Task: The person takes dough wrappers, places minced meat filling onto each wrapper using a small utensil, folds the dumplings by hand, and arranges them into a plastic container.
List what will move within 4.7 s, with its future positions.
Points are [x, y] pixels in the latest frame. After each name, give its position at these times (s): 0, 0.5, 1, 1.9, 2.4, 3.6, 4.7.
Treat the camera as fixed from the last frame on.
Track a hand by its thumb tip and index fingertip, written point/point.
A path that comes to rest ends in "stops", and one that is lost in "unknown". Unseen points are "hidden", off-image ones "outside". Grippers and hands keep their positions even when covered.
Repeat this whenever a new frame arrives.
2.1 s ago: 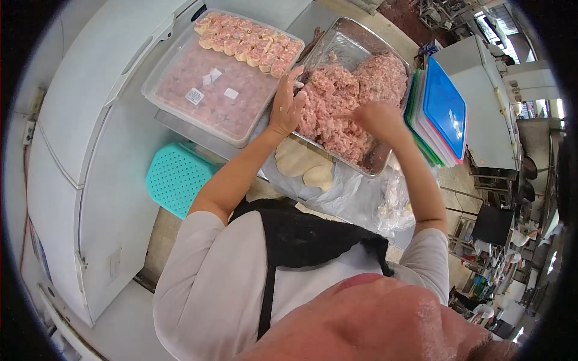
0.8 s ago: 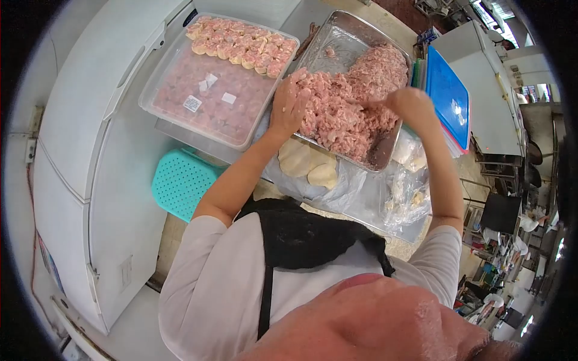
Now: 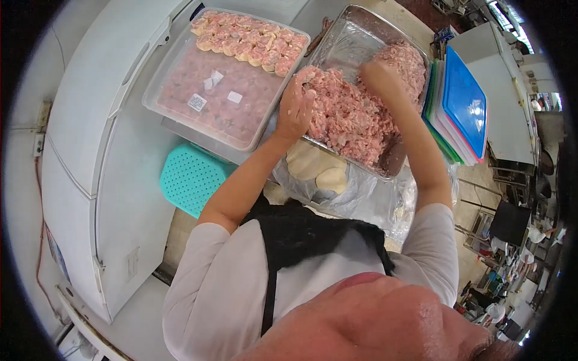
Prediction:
small metal spreading knife: hidden hidden [346, 91] [361, 149] [376, 143] [361, 164] [368, 155]
round dough dumpling wrapper: hidden hidden hidden hidden hidden [331, 181] [328, 119]
left hand: [311, 92]/[309, 71] [312, 90]/[307, 69] [314, 90]/[311, 70] [317, 95]/[314, 74] [324, 176]/[330, 167] [336, 167]/[338, 155] [308, 84]/[340, 90]
right hand: [363, 74]/[369, 76] [350, 105]/[352, 105] [362, 89]/[366, 91] [369, 150]/[377, 154] [385, 147]/[392, 149] [371, 161]/[369, 161] [380, 176]/[384, 166]

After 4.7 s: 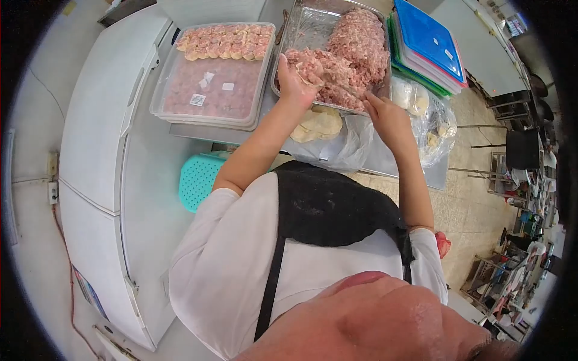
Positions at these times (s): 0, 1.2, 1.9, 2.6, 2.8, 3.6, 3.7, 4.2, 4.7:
small metal spreading knife: [349, 91] [368, 91] [302, 90] [382, 133] [390, 126] [365, 97] [366, 86] [363, 96] [365, 96]
round dough dumpling wrapper: [304, 72] [340, 85] [272, 77] [178, 56] stops
round dough dumpling wrapper: hidden hidden hidden hidden hidden hidden hidden [326, 122] [229, 78]
left hand: [281, 55]/[309, 53] [356, 98]/[354, 80] [288, 96]/[290, 76] [177, 62]/[172, 51] [183, 54]/[176, 40] [278, 77]/[277, 63] [317, 113]/[317, 103] [324, 123]/[322, 119] [214, 68]/[216, 65]
right hand: [365, 104]/[366, 97] [388, 98]/[380, 90] [330, 111]/[329, 97] [380, 156]/[377, 147] [388, 154]/[384, 145] [389, 100]/[391, 102] [383, 90]/[389, 94] [375, 95]/[380, 99] [378, 95]/[376, 100]

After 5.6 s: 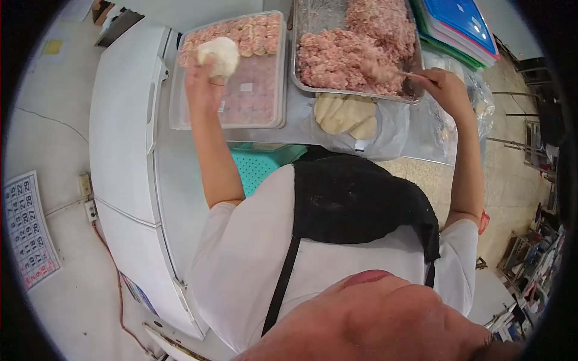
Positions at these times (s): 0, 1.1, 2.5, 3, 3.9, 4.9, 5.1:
small metal spreading knife: [399, 73] [378, 71] [395, 85] [391, 62] [385, 77] [436, 80] [432, 85]
round dough dumpling wrapper: [219, 56] [324, 51] [347, 64] [343, 55] [348, 63] [267, 59] [270, 58]
left hand: [200, 57]/[206, 45] [295, 34]/[329, 27] [371, 83]/[351, 53] [363, 69]/[355, 55] [370, 80]/[359, 54] [270, 69]/[252, 38] [274, 63]/[261, 30]
right hand: [418, 76]/[419, 74] [402, 87]/[399, 72] [419, 94]/[417, 86] [421, 83]/[417, 66] [414, 94]/[407, 78] [444, 107]/[437, 99] [437, 114]/[432, 105]

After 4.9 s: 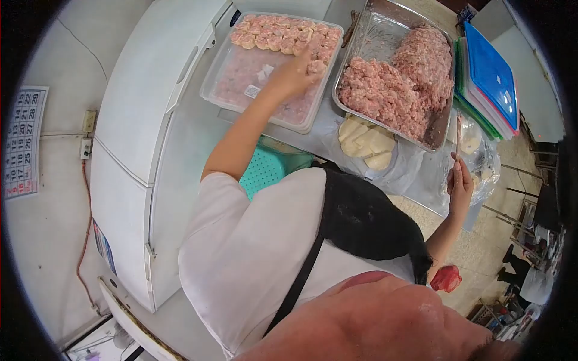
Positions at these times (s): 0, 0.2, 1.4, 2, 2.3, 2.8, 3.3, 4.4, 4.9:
small metal spreading knife: [458, 137] [453, 141] [451, 152] [449, 158] [448, 154] [450, 158] [446, 150] [425, 137] [433, 136]
left hand: [318, 76]/[312, 42] [323, 73]/[324, 39] [279, 58]/[282, 30] [265, 53]/[263, 27] [264, 53]/[262, 27] [288, 58]/[295, 31] [297, 64]/[303, 39] [385, 151]/[385, 141] [391, 156]/[393, 149]
right hand: [457, 163]/[453, 155] [450, 167]/[447, 158] [443, 179]/[442, 168] [442, 184]/[441, 174] [441, 181]/[440, 171] [441, 186]/[440, 176] [441, 177]/[440, 167] [433, 141]/[436, 141] [449, 139]/[453, 144]

